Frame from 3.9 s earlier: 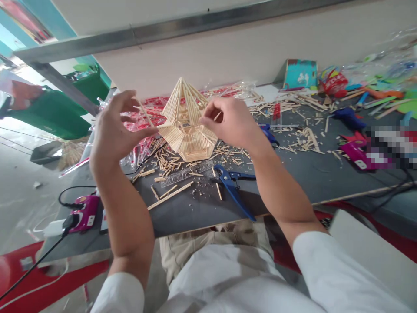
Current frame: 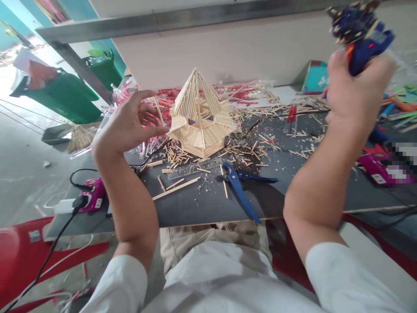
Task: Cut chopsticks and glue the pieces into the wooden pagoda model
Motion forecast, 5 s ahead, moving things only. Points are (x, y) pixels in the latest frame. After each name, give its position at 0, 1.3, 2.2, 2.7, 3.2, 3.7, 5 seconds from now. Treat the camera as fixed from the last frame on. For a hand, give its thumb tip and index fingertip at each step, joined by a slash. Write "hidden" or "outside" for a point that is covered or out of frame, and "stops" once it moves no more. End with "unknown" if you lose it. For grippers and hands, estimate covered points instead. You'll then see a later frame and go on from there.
blue hot glue gun: (362, 37) (236, 64) (232, 68) (237, 64) (235, 70) (236, 68) (240, 56)
short chopstick piece: (159, 110) (173, 111) (163, 109) (159, 108) (156, 104) (155, 103) (162, 107)
left hand: (167, 133)/(159, 95) (182, 134)/(176, 96) (172, 130)/(160, 92) (167, 130)/(155, 88) (166, 129)/(153, 84) (165, 129)/(152, 84) (172, 130)/(161, 89)
right hand: (329, 61)/(350, 55) (254, 76)/(243, 44) (244, 66)/(235, 49) (249, 71)/(235, 48) (240, 79)/(231, 58) (247, 73)/(232, 57) (246, 77)/(240, 42)

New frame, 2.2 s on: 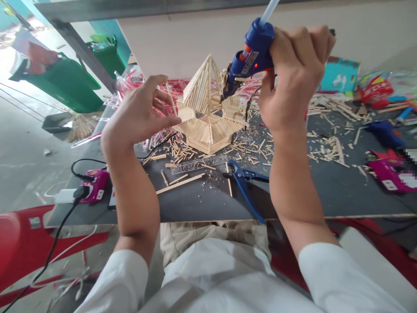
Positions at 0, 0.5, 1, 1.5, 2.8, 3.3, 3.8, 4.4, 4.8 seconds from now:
blue hot glue gun: (252, 56) (259, 52) (256, 58) (257, 56) (262, 43) (265, 38) (266, 31) (272, 23) (269, 21)
short chopstick piece: (172, 99) (168, 97) (165, 93) (165, 92) (171, 96) stops
left hand: (180, 123)/(170, 80) (175, 123)/(165, 76) (174, 121)/(163, 70) (173, 121)/(162, 70) (180, 122)/(172, 77) (179, 123)/(170, 78) (177, 123)/(169, 78) (179, 121)/(169, 77) (179, 120)/(170, 75)
right hand: (270, 53)/(260, 32) (275, 59)/(260, 30) (264, 68)/(254, 43) (272, 61)/(254, 42) (269, 67)/(266, 24) (266, 66)/(273, 19) (269, 68)/(269, 25) (273, 58)/(277, 14) (267, 46)/(277, 8)

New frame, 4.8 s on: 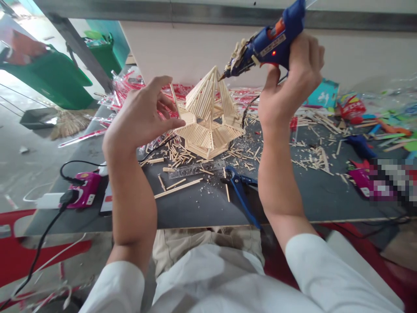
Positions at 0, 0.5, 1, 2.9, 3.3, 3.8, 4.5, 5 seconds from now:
blue hot glue gun: (272, 43) (280, 105) hidden (292, 138) stops
short chopstick piece: (175, 101) (184, 90) (197, 100) hidden hidden (210, 121) (222, 99) (222, 99)
left hand: (184, 125)/(178, 82) (193, 123)/(185, 67) (202, 130)/(198, 79) (217, 114)/(204, 117) (219, 111)/(206, 115) (215, 109)/(209, 113) (209, 108)/(208, 96) (213, 101)/(209, 88)
right hand: (271, 65)/(280, 33) (275, 108)/(286, 110) unknown

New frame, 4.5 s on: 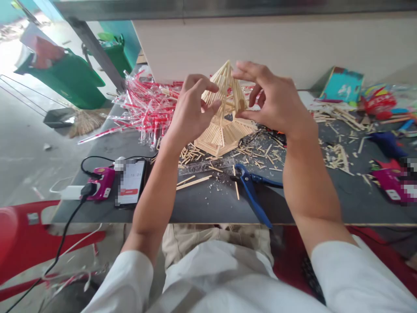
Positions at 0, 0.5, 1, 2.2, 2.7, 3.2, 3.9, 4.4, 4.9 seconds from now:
left hand: (221, 104)/(220, 91) (226, 96)/(222, 83) (233, 87)/(221, 71) (233, 89)/(223, 71) (235, 90)/(224, 71) (234, 96)/(224, 71) (232, 105)/(225, 68) stops
right hand: (237, 120)/(236, 63) (235, 116)/(230, 73) (237, 119)/(231, 84) (237, 118)/(233, 85) (237, 117)/(233, 84) (239, 117)/(234, 85) (234, 118)/(237, 81) stops

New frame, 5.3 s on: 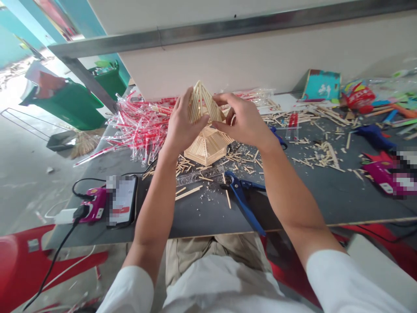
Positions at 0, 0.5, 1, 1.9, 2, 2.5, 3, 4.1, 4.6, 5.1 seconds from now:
short chopstick piece: (206, 179) (206, 179) (206, 179) (206, 179) (206, 179) (206, 179) (206, 179) (203, 170) (224, 149) (208, 124)
left hand: (207, 119)/(195, 88) (209, 118)/(204, 113) (213, 119)/(212, 117) (196, 123)/(188, 103) (197, 127)/(190, 103) (178, 124)/(177, 113) (185, 126)/(186, 115) (179, 120)/(181, 121) (218, 151)/(215, 158) (206, 139)/(203, 151)
right hand: (214, 126)/(211, 100) (212, 117)/(214, 106) (210, 117)/(216, 110) (247, 95)/(255, 94) (237, 104)/(243, 103) (216, 177)/(219, 176) (223, 170)/(219, 175) (216, 173)/(213, 180) (232, 142)/(233, 146) (217, 109)/(220, 108)

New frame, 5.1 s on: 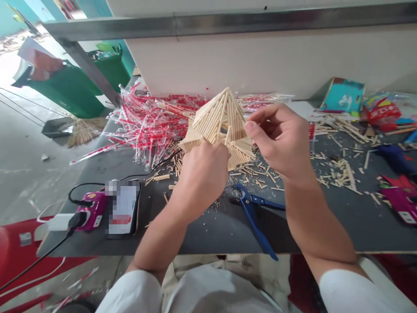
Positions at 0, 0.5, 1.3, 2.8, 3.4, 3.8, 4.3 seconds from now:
short chopstick piece: (227, 136) (226, 132) (228, 128) (230, 130) (234, 152) (233, 136) (229, 128)
left hand: (226, 155)/(219, 166) (225, 147)/(222, 155) (231, 143)/(225, 153) (235, 147)/(226, 154) (226, 148)/(227, 158) (227, 127)/(224, 128) (232, 136)/(229, 147)
right hand: (246, 125)/(248, 123) (241, 123)/(243, 116) (231, 114)/(249, 72) (228, 113)/(232, 85) (236, 158)/(231, 147) (235, 152)/(234, 137) (242, 114)/(252, 103)

